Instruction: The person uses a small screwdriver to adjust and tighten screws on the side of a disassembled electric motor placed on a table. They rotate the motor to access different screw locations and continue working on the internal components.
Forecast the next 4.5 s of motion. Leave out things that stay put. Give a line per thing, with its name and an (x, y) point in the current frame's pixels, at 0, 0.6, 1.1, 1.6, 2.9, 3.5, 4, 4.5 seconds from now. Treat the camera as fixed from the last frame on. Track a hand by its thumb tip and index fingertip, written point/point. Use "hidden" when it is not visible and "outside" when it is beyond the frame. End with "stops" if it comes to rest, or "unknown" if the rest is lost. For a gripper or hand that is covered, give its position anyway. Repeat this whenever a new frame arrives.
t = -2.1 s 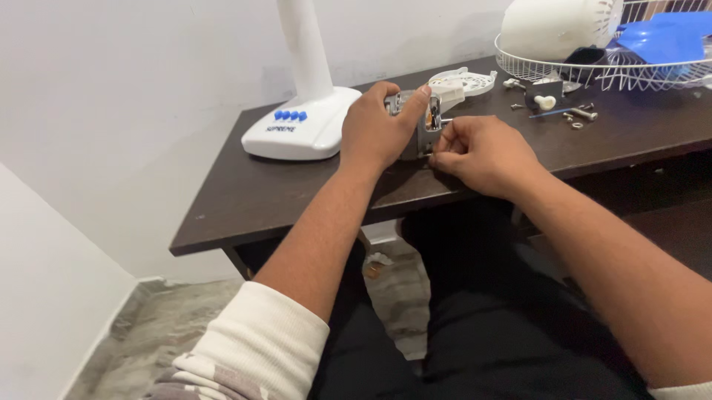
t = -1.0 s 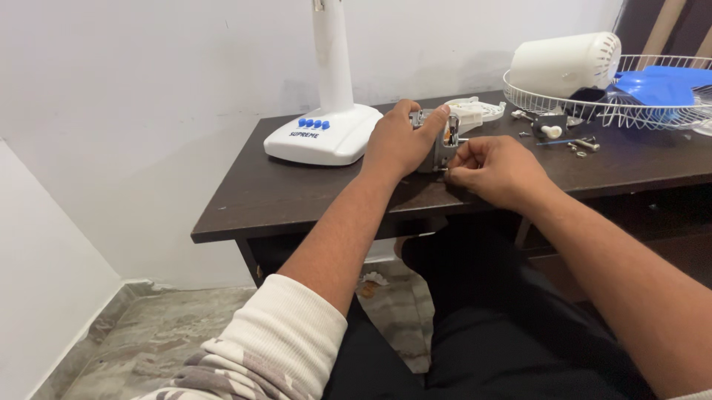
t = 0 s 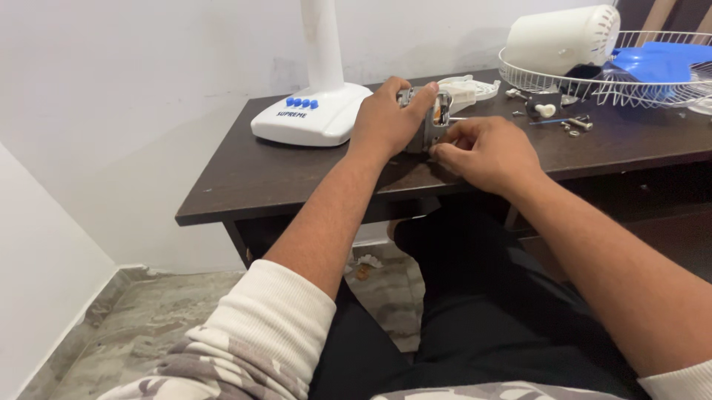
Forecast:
left hand: (434, 89)/(406, 91) (431, 84)/(406, 90) (428, 85)/(405, 91) (428, 87)/(405, 90) (416, 86)/(407, 90) (409, 87)/(409, 94) stops

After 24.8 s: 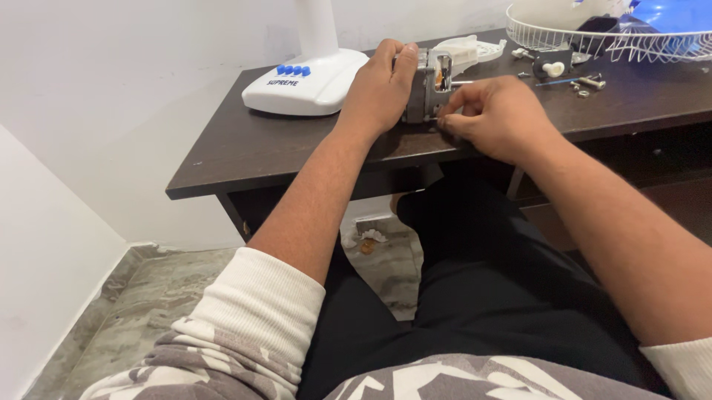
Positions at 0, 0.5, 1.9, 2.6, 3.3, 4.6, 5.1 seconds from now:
left hand: (412, 44)/(405, 56) (411, 47)/(405, 58) (413, 40)/(407, 59) (408, 35)/(404, 71) (417, 43)/(407, 65) stops

